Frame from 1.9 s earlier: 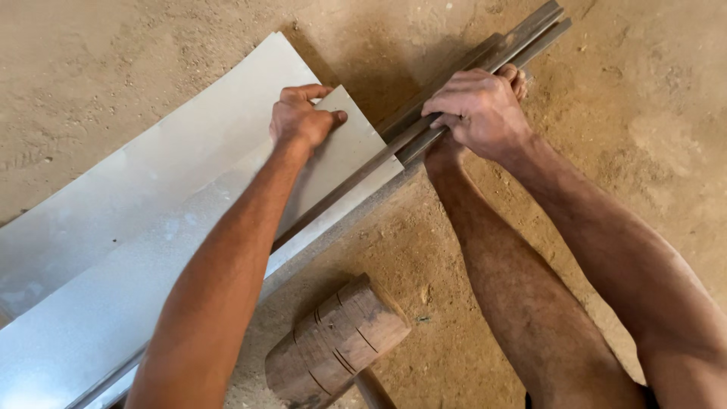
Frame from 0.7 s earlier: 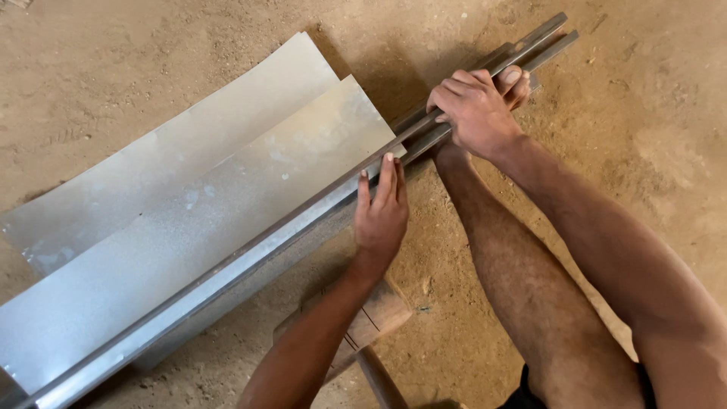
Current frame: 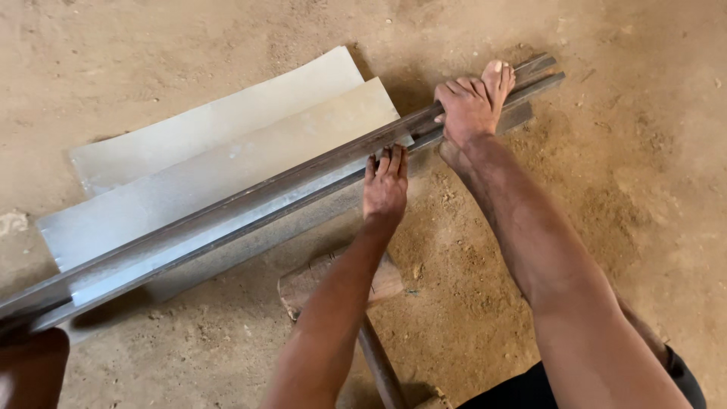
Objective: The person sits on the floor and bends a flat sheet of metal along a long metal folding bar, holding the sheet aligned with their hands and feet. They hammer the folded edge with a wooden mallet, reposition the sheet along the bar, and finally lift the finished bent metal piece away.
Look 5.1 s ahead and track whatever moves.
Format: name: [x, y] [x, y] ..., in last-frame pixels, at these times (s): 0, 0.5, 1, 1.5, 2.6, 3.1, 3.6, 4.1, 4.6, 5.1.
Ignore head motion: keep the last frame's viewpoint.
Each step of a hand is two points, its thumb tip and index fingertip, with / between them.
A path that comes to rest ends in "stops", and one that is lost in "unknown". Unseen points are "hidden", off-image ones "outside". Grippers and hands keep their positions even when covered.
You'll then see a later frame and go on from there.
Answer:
shiny galvanized metal sheet: [227, 187] [221, 173] [225, 144] [223, 128] [200, 129] [197, 127] [203, 123] [180, 154] [195, 159] [195, 133]
long dark steel bar: [239, 204] [249, 184] [242, 164] [239, 149] [207, 149] [206, 148] [216, 145] [195, 171] [206, 170] [202, 148]
left hand: [398, 184]/[404, 139] [159, 276]/[142, 245] [145, 250]/[127, 215] [142, 237]/[125, 200] outside outside outside [255, 203]/[260, 174] [323, 172]/[319, 142] [218, 154]/[226, 145]
right hand: [432, 108]/[437, 95] [396, 143]/[400, 135] [294, 152]/[291, 118] [118, 204]/[121, 187] [73, 207]/[77, 191] [74, 204]/[79, 185] [79, 203]/[81, 181] [292, 117]/[295, 79] [381, 93]/[373, 90] [345, 268]/[368, 239]

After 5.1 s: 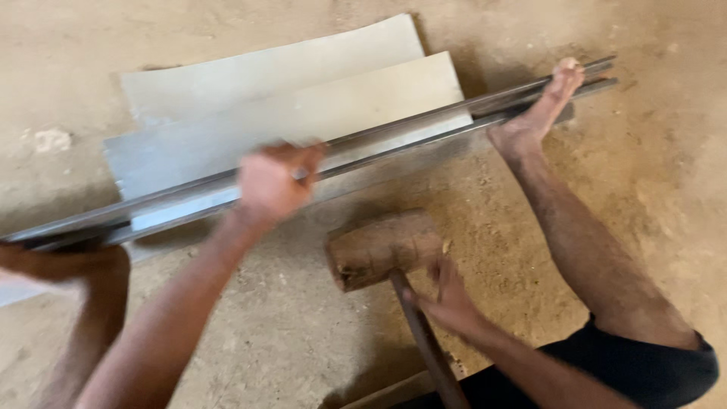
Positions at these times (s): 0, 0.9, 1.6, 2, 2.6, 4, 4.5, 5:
shiny galvanized metal sheet: [290, 136] [297, 130] [287, 130] [287, 159] [287, 159] [287, 159] [294, 145] [297, 138]
large wooden mallet: [383, 250] hidden [567, 182] [407, 262] [409, 255] [401, 280] [319, 367] [319, 367]
long dark steel bar: [301, 157] [301, 157] [301, 157] [300, 174] [333, 165] [329, 162] [331, 163] [337, 170]
left hand: [308, 161]/[317, 153] [256, 132]/[223, 102] [251, 133]/[218, 98] [300, 170]/[278, 168] [303, 169]/[286, 162] [223, 214]/[208, 175] [167, 186]/[158, 189] [162, 179]/[151, 153]
right hand: [408, 288]/[429, 259] [494, 89]/[587, 60] [518, 305]/[527, 290] [418, 355]/[426, 326] [416, 338]/[430, 305] [422, 332]/[432, 314] [410, 263]/[413, 225] [256, 177]/[268, 186]

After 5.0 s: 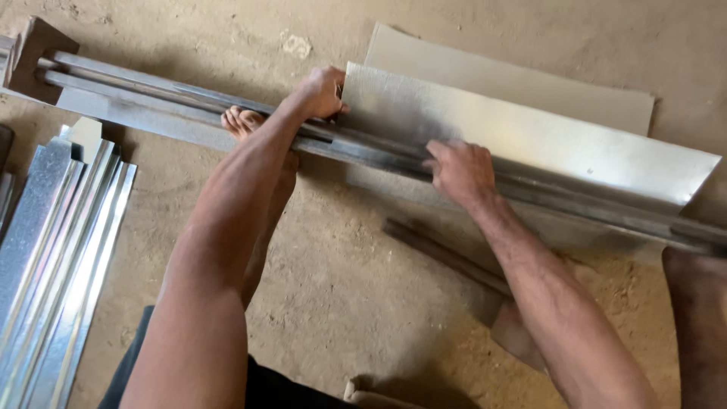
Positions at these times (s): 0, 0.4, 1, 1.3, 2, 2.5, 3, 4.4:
shiny galvanized metal sheet: [517, 139] [518, 141] [518, 141] [518, 141] [512, 146] [505, 143] [508, 140] [500, 148]
large wooden mallet: [528, 322] [528, 322] [528, 322] [574, 318] [665, 331] outside outside [483, 335]
long dark steel bar: [500, 184] [498, 178] [494, 167] [498, 181] stops
left hand: [360, 109]/[365, 86] [393, 130]/[382, 107] [388, 160]/[388, 120] [406, 146]/[393, 121] [445, 126]/[443, 88] [452, 127]/[447, 87] [455, 123]/[453, 87] [487, 137]/[498, 90]
right hand: [428, 150]/[432, 163] [426, 144]/[433, 150] [439, 214]/[445, 209] [505, 257]/[496, 255] [558, 368]/[567, 357] outside outside [465, 402]/[465, 382]

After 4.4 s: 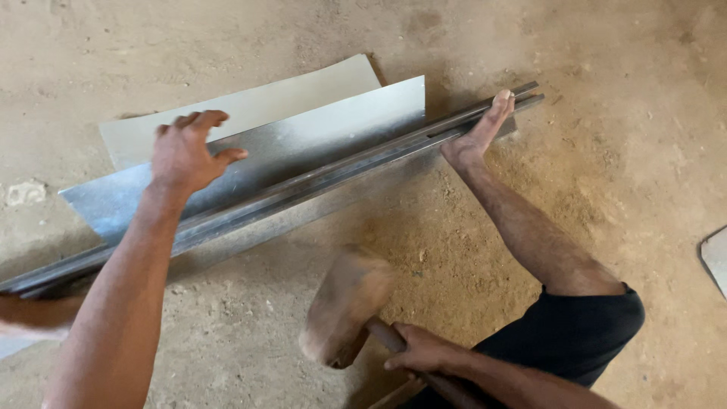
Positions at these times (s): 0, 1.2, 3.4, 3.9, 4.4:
shiny galvanized metal sheet: [264, 159] outside [316, 177] [308, 173] [295, 179]
large wooden mallet: [345, 307] [363, 284] stops
long dark steel bar: [284, 190] [299, 187] hidden hidden hidden
left hand: [244, 158]/[222, 119] outside [276, 159]/[270, 165] [266, 159]/[257, 167] [279, 162]/[268, 155]
right hand: [390, 361]/[388, 344] [436, 137]/[425, 124] unknown

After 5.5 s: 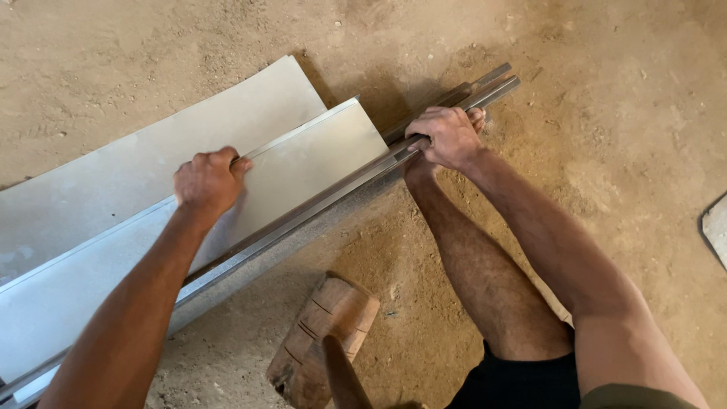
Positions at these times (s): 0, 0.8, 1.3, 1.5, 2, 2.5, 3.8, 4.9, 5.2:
shiny galvanized metal sheet: [210, 235] [190, 239] [187, 234] [187, 234] [190, 230] [191, 230] [204, 210] [171, 241] [214, 207]
large wooden mallet: [323, 341] [323, 341] [323, 341] [323, 341] [323, 341] [323, 341] [323, 341] [379, 304] [371, 313]
long dark steel bar: [227, 258] [210, 257] [204, 256] [204, 257] [207, 253] [207, 253] [192, 258] stops
left hand: [253, 161]/[238, 159] [362, 208]/[359, 177] [360, 205]/[357, 172] [358, 208]/[357, 172] [357, 208]/[357, 172] [357, 207]/[358, 171] [124, 321]/[106, 292] [156, 276]/[141, 261] [118, 237]/[86, 224]
right hand: [413, 141]/[408, 136] [402, 140]/[403, 136] [401, 142]/[401, 132] [400, 140]/[401, 132] [404, 138]/[397, 132] [406, 140]/[400, 133] [368, 181]/[360, 109] [398, 352]/[401, 342] [388, 367]/[388, 348]

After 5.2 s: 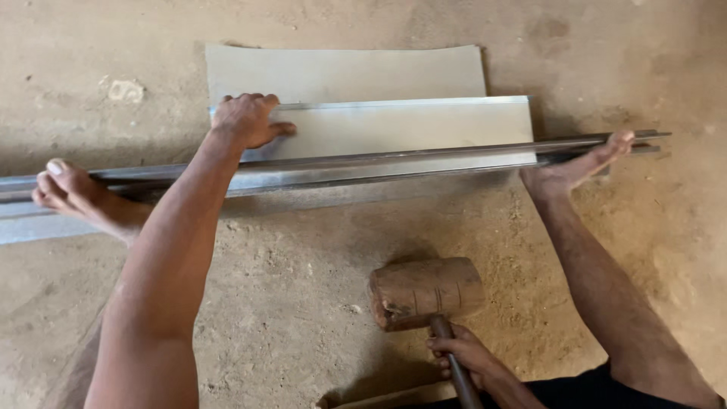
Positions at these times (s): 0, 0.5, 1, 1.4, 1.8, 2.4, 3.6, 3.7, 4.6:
large wooden mallet: [426, 292] [456, 232] [504, 138] [649, 277] [448, 262] [454, 258] outside [479, 161] [639, 82]
left hand: [295, 126]/[274, 106] [322, 105]/[304, 106] [321, 101]/[306, 102] [335, 121]/[322, 101] [362, 154]/[346, 150] [365, 155]/[347, 146] [296, 106]/[273, 114] stops
right hand: [432, 338]/[432, 326] [557, 148]/[614, 158] [518, 211]/[542, 204] [541, 357]/[560, 356] [435, 340]/[447, 331] [439, 335]/[446, 322] [543, 176]/[553, 181] [466, 245]/[476, 230] [507, 205]/[521, 199]

